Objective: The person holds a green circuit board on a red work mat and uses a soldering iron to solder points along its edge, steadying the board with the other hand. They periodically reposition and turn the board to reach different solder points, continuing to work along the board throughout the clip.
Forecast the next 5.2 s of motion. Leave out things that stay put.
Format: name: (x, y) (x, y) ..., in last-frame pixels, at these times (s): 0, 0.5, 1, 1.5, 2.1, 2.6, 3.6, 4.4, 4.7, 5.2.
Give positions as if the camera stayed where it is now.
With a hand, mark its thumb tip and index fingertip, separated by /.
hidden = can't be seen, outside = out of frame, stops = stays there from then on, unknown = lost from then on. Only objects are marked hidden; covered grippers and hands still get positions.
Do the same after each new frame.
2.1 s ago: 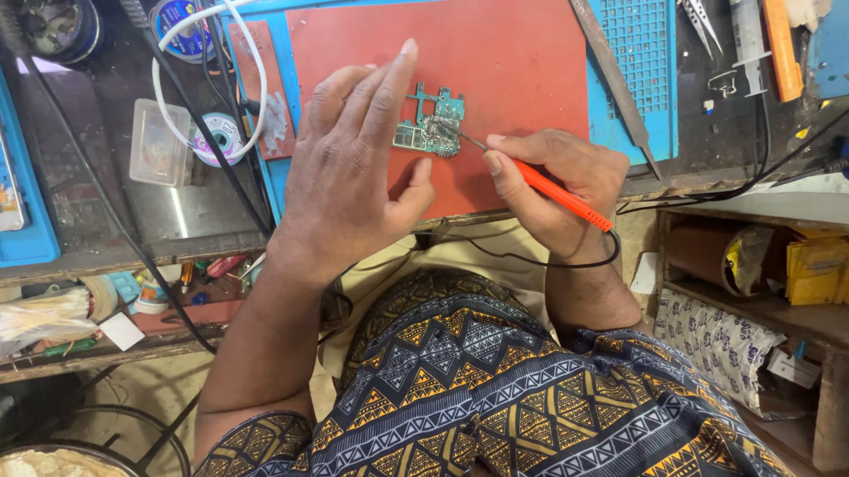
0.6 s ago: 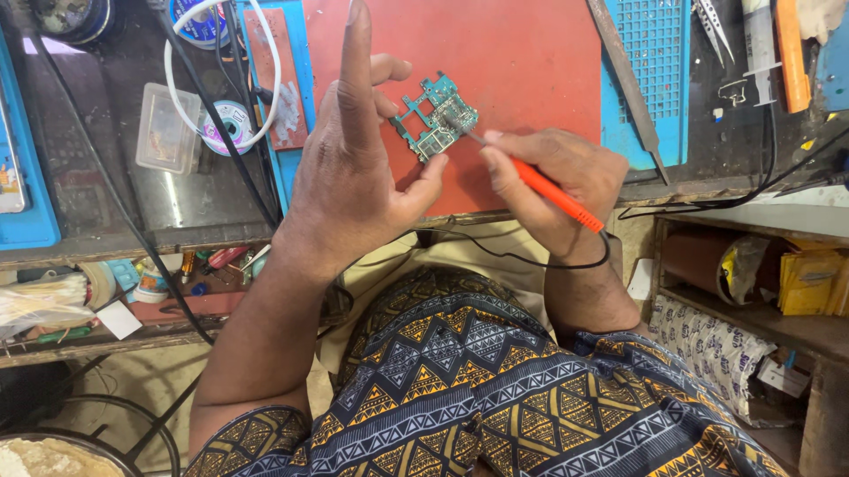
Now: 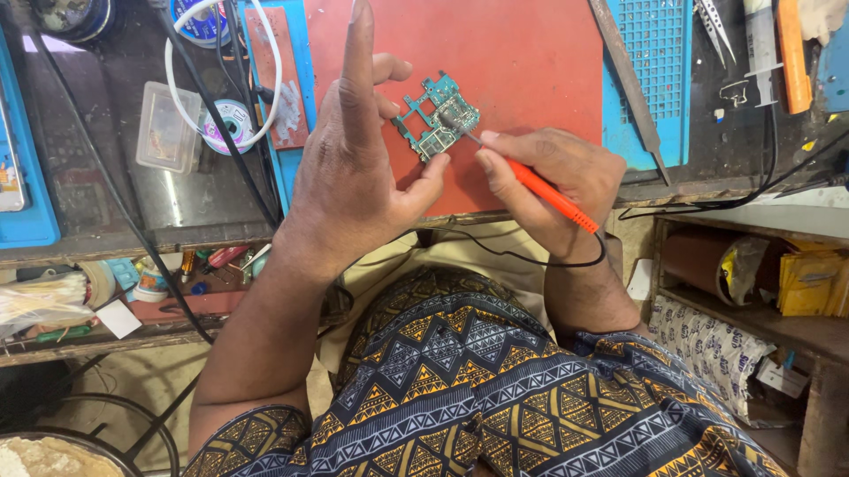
green circuit board: (436, 117) (438, 115) (437, 118) (436, 119) (440, 117) (442, 118) (460, 114) (434, 109) (407, 113) (400, 121)
orange-handled soldering iron: (523, 175) (521, 175) (525, 170) (528, 170) (528, 168) (540, 161) (559, 166) (520, 166) (503, 157) (505, 158)
left hand: (439, 162)/(353, 16) (440, 162)/(355, 25) (439, 165)/(354, 28) (440, 164)/(352, 29) (443, 161)/(359, 11) (441, 160)/(372, 15) (466, 159)/(407, 4) (441, 160)/(365, 2) (426, 164)/(332, 13) (423, 172)/(324, 19)
right hand: (480, 158)/(488, 136) (483, 152)/(491, 131) (483, 153)/(491, 133) (490, 149)/(496, 130) (497, 141)/(503, 122) (499, 136)/(507, 121) (529, 139)/(536, 125) (484, 135)/(490, 123) (464, 132)/(469, 116) (463, 137)/(470, 125)

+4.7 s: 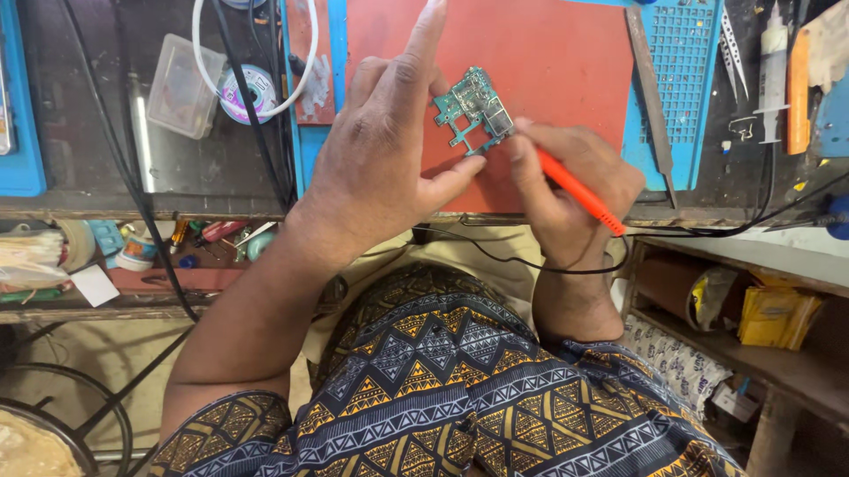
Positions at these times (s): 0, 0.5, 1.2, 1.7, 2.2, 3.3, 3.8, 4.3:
green circuit board: (474, 110) (466, 116) (466, 117) (468, 121) (465, 121) (500, 119) (545, 130) (558, 131)
orange-handled soldering iron: (552, 166) (553, 167) (552, 165) (546, 170) (538, 171) (571, 172) (619, 180) (634, 176)
left hand: (475, 163)/outside (470, 170)/(420, 3) (468, 171)/(421, 7) (466, 171)/(435, 95) (467, 172)/(435, 95) (496, 168)/(469, 94) (532, 177)/(506, 103) (547, 177)/(521, 103)
right hand: (516, 136)/(525, 121) (513, 141)/(522, 130) (513, 140)/(520, 126) (509, 143)/(516, 135) (506, 141)/(514, 126) (531, 143)/(541, 125) (584, 163)/(605, 135) (600, 161)/(633, 133)

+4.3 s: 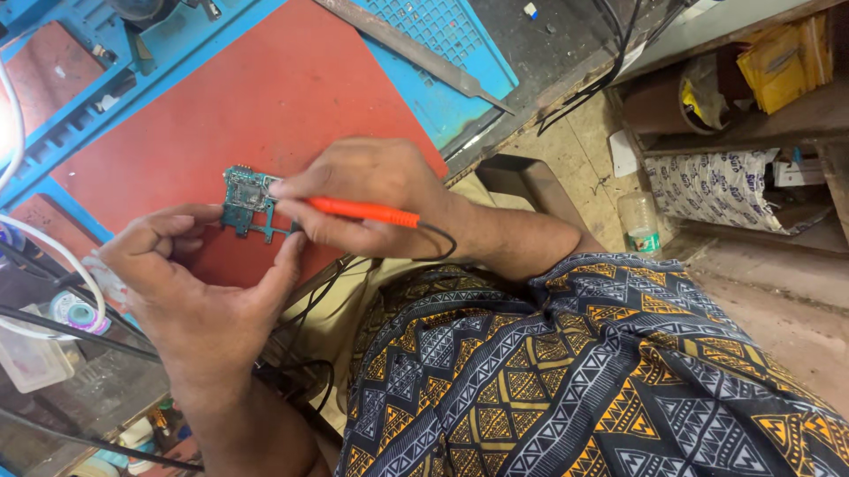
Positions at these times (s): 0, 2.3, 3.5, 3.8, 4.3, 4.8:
green circuit board: (259, 203) (226, 208) (160, 242) (178, 242) (174, 249) (162, 232)
orange-handled soldering iron: (332, 207) (543, 20) (371, 170) (332, 228) (288, 235) (257, 228)
left hand: (296, 237)/(182, 225) (269, 244)/(148, 236) (215, 269)/(82, 253) (230, 268)/(100, 253) (226, 274)/(86, 257) (221, 260)/(76, 237)
right hand: (291, 217)/(278, 187) (490, 17)/(503, 4) (351, 232)/(334, 171) (310, 271)/(292, 200) (241, 230)/(231, 210) (215, 230)/(207, 217)

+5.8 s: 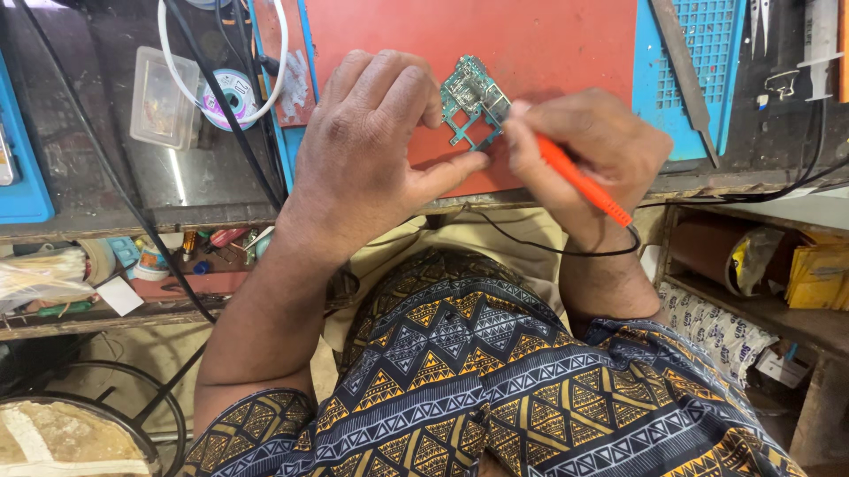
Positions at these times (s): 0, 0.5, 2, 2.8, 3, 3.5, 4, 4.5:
orange-handled soldering iron: (552, 156) (548, 155) (547, 144) (528, 164) (535, 161) (527, 164) (540, 157) (579, 152)
right hand: (507, 129)/(518, 117) (499, 130)/(512, 112) (502, 124)/(510, 110) (499, 133)/(509, 115) (497, 132)/(507, 114) (495, 132)/(504, 113) (497, 133)/(505, 112) (529, 129)/(542, 108)

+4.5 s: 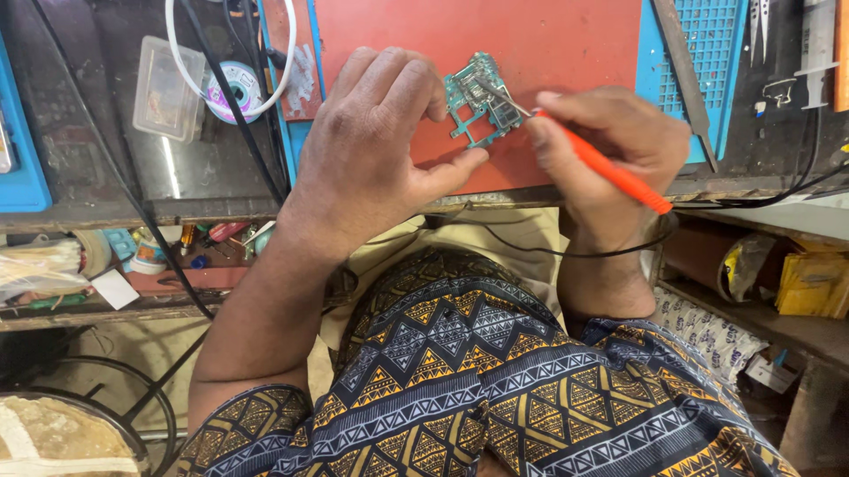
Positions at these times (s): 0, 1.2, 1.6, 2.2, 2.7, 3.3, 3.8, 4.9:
green circuit board: (480, 101) (459, 124) (459, 123) (462, 123) (474, 123) (465, 124) stops
orange-handled soldering iron: (581, 150) (567, 154) (560, 159) (573, 152) (582, 149) (568, 160) (575, 150) (583, 145)
left hand: (472, 152)/(428, 115) (405, 147)/(436, 100) (405, 146)/(438, 92) (419, 150)/(448, 77) (428, 149)/(462, 77) (415, 147)/(445, 90) (409, 147)/(445, 89) (417, 148)/(446, 83)
right hand: (532, 126)/(545, 105) (523, 141)/(536, 121) (523, 145)/(533, 121) (524, 148)/(537, 129) (533, 151)/(539, 131) (525, 152)/(539, 131) (529, 153)/(540, 130) (538, 142)/(549, 124)

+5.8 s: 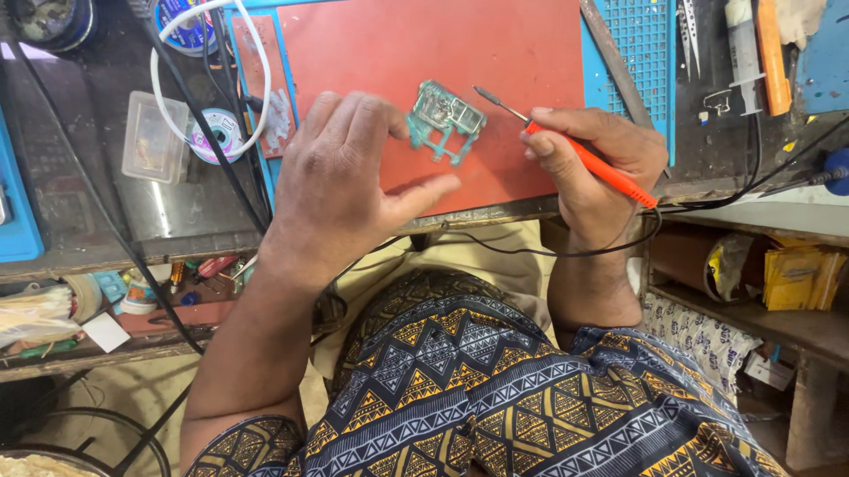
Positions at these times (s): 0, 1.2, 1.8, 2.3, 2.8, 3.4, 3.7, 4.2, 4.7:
green circuit board: (446, 122) (435, 109) (432, 109) (428, 107) stops
orange-handled soldering iron: (570, 148) (525, 174) (525, 168) (526, 156) (517, 172) (519, 155) (511, 174) (509, 172) (505, 158)
left hand: (441, 182)/(396, 135) (424, 158)/(396, 70) (387, 136)/(385, 72) (385, 135)/(385, 74) (385, 134)/(384, 72) (385, 135)/(385, 68) (385, 134)/(381, 71) stops
right hand: (535, 131)/(545, 111) (491, 162)/(496, 142) (490, 161)/(491, 141) (488, 157)/(489, 138) (488, 159)/(486, 136) (483, 160)/(484, 137) (482, 163)/(481, 140) (472, 162)/(472, 134) (469, 165)/(469, 139)

